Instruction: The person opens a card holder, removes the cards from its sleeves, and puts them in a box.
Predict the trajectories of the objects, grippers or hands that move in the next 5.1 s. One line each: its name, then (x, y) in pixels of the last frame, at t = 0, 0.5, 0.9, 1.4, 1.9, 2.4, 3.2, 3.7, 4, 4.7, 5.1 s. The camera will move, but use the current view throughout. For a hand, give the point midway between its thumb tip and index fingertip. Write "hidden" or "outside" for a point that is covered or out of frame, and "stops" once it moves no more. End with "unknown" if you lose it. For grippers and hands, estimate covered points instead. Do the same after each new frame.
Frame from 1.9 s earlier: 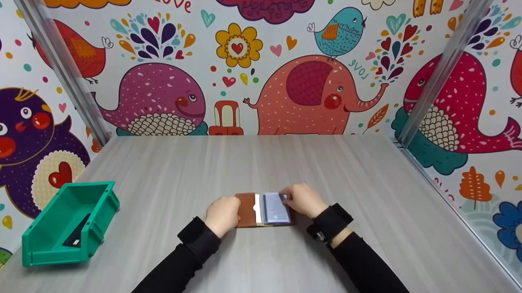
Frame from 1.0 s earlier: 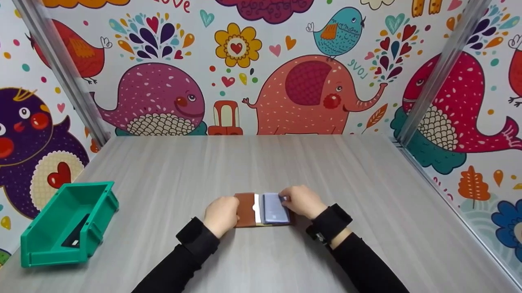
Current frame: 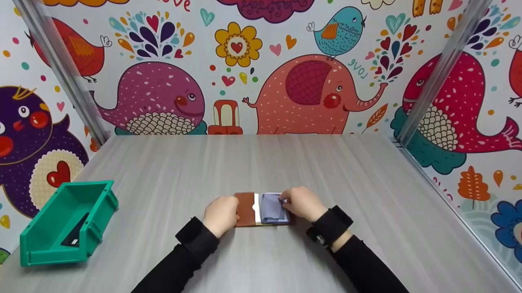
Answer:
left hand: (235, 219) (235, 219) (236, 219) (235, 219) (236, 220) (242, 210) (267, 211) (273, 218) (268, 217) (265, 215) (264, 213)

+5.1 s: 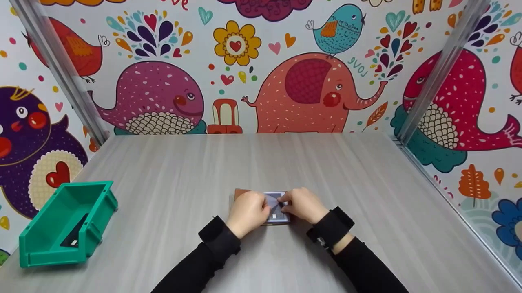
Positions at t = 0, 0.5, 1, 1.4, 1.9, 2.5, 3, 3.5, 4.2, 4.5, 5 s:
left hand: (264, 213) (254, 209) (245, 212) (238, 212) (235, 215) stops

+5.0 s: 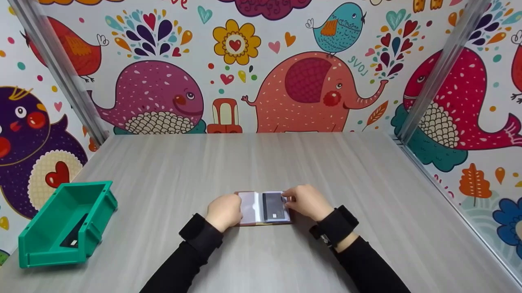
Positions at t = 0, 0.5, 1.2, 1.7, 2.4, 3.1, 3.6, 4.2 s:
left hand: (236, 217) (236, 217) (236, 217) (236, 217) (249, 211) (256, 213) stops

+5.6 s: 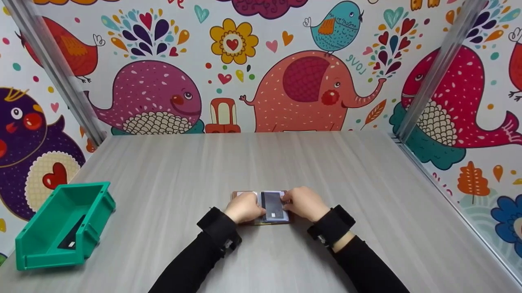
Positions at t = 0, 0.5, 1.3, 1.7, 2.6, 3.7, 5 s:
black chip card: (272, 205) (271, 205) (262, 206) (257, 205) (255, 201) (176, 190) (70, 201)
left hand: (260, 214) (260, 215) (250, 215) (246, 215) (243, 212) (163, 205) (58, 220)

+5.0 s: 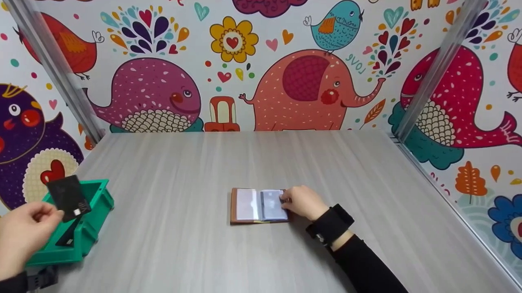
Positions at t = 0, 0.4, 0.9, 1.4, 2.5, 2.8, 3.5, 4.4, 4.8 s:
black chip card: (69, 198) (54, 208) (68, 234) stops
left hand: (56, 218) (41, 227) (51, 222) (54, 221) (114, 202) (140, 198) (186, 195) (232, 196) (240, 202)

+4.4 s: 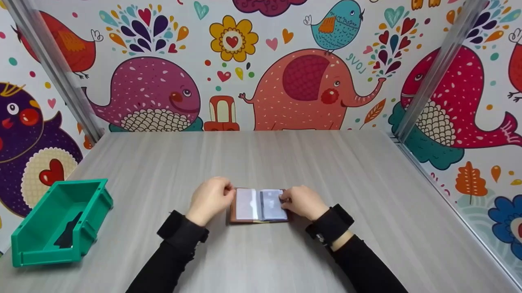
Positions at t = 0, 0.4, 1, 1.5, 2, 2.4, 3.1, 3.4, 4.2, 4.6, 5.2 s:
left hand: (231, 196) (240, 202) (237, 209) stops
right hand: (282, 208) (281, 207) (281, 207) (281, 207) (281, 207) (282, 207) (278, 197) (278, 197) (279, 199) (280, 202) (279, 206)

